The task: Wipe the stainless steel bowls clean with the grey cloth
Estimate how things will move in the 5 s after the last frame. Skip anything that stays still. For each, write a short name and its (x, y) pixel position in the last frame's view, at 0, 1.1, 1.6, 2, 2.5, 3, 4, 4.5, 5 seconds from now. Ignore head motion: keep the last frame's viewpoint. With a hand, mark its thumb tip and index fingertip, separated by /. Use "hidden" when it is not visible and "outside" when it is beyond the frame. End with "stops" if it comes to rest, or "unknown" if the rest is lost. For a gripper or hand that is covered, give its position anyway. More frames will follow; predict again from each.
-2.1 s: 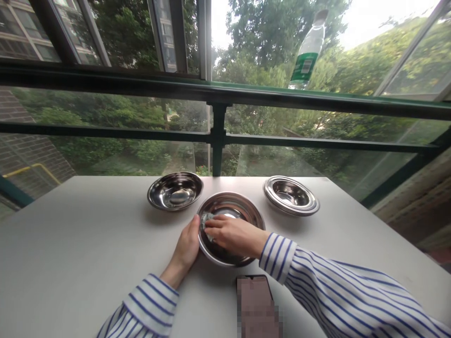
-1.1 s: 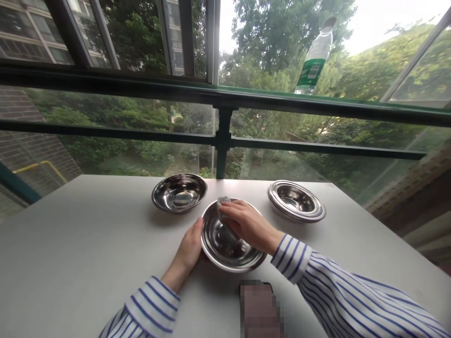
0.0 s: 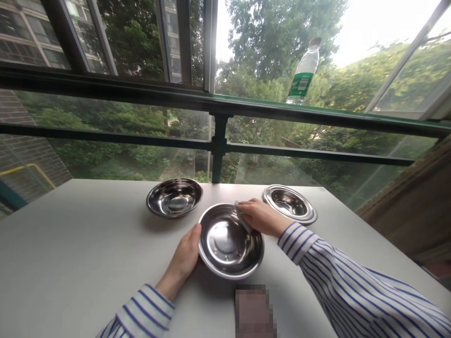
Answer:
stainless steel bowl: (231, 240) (226, 233) (231, 230) (227, 228) (223, 228) (225, 228) (242, 223) (244, 227) (244, 227)
grey cloth: (243, 216) (237, 259) (203, 237) (213, 262) (276, 251) (282, 275) stops
left hand: (203, 224)/(209, 221) (196, 224)/(202, 221) (196, 224)/(213, 225) (198, 224)/(210, 224) (196, 224)/(201, 221) (199, 223)/(202, 219) (216, 220)/(220, 223) (210, 213)/(204, 211) (246, 194)/(244, 198)
right hand: (241, 214)/(235, 214) (237, 276)/(225, 269) (202, 232)/(196, 218) (214, 264)/(205, 261) (277, 249)/(261, 241) (278, 274)/(265, 260) (270, 224)/(258, 221) (291, 219)/(283, 221) (310, 195)/(303, 195)

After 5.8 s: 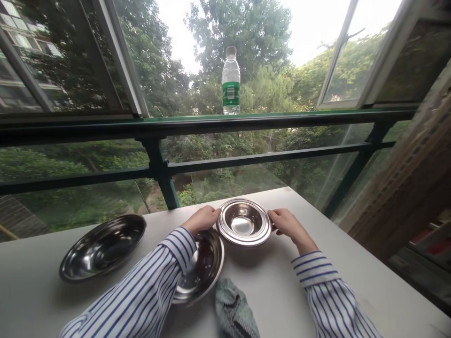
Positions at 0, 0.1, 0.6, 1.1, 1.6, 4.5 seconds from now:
stack of stainless steel bowls: (244, 222) (244, 221) (246, 213) (229, 213) (198, 233) (195, 254)

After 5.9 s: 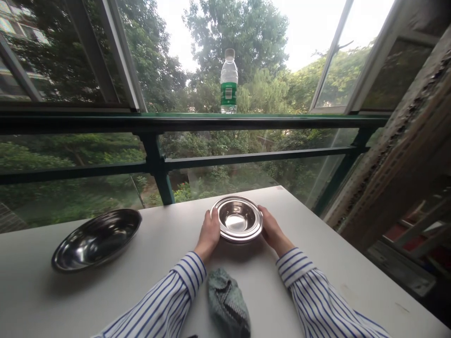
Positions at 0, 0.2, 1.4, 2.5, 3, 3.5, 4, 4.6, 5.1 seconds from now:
stainless steel bowl: (97, 239) (97, 239) (97, 239) (104, 242) (106, 242) (103, 242) (90, 245) (102, 235) (84, 231)
right hand: (254, 205)/(249, 205) (268, 204)/(267, 198) (223, 281)/(217, 257) (111, 259)/(123, 259) (111, 267)/(121, 267) (103, 262)/(112, 262) (108, 251)/(115, 253) (114, 250)/(119, 250) (144, 210)/(145, 203)

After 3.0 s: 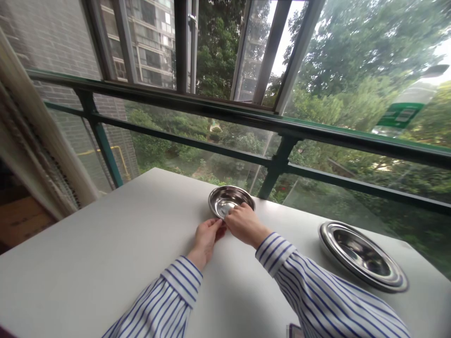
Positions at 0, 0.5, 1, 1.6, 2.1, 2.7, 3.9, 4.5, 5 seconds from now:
grey cloth: hidden hidden hidden hidden hidden (356, 319) (352, 315) (347, 274) (320, 233)
stainless steel bowl: (231, 204) (231, 203) (232, 202) (232, 198) (237, 192) (281, 229) hidden (307, 263) (307, 263)
left hand: (221, 217)/(222, 216) (222, 217)/(222, 215) (206, 199)/(207, 200) (213, 186)/(212, 184) (212, 185)/(212, 180) (246, 211)/(247, 208) unknown
right hand: (227, 222)/(230, 226) (227, 217)/(228, 220) (232, 211)/(232, 215) (236, 213)/(234, 214) (269, 195)/(264, 189) (311, 228)/(300, 234) (334, 302)/(321, 270) (328, 253)/(314, 237) (309, 226)/(303, 222)

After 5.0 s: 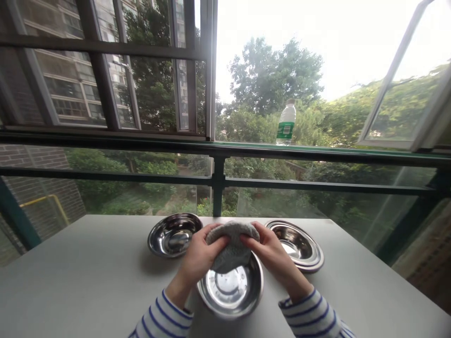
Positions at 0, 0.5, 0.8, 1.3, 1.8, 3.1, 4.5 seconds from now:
grey cloth: (232, 245) (227, 243) (226, 250) (228, 236) (234, 237) (218, 237) (235, 258)
left hand: (232, 237)/(229, 229) (213, 222)/(217, 224) (213, 221)/(218, 222) (221, 239)/(225, 231) (222, 236)/(222, 223) (205, 223)/(223, 220) (210, 277)/(209, 263)
right hand: (241, 237)/(239, 234) (246, 227)/(250, 236) (241, 233)/(238, 225) (250, 225)/(248, 221) (242, 230)/(239, 224) (228, 250)/(220, 229) (234, 277)/(225, 265)

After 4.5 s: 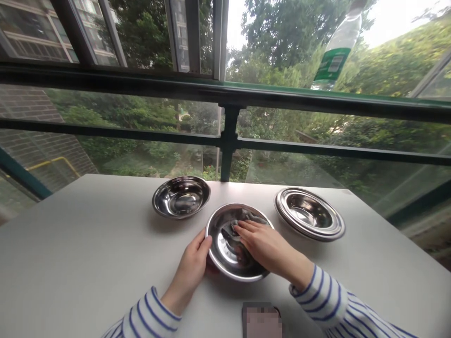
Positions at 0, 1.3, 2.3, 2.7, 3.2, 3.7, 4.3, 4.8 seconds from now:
grey cloth: (245, 223) (225, 235) (227, 252) (228, 255) (221, 250) (226, 250) (223, 247) (229, 257)
stainless steel bowl: (240, 242) (241, 240) (238, 231) (237, 232) (236, 230) (240, 233) (240, 228) (237, 232)
left hand: (217, 238)/(216, 225) (217, 235)/(220, 226) (210, 230)/(211, 218) stops
right hand: (241, 238)/(232, 227) (229, 255)/(216, 241) (227, 275)/(216, 263) (228, 281)/(218, 265) (221, 276)/(214, 255) (227, 277)/(217, 254) (221, 274)/(214, 244) (228, 282)/(218, 254)

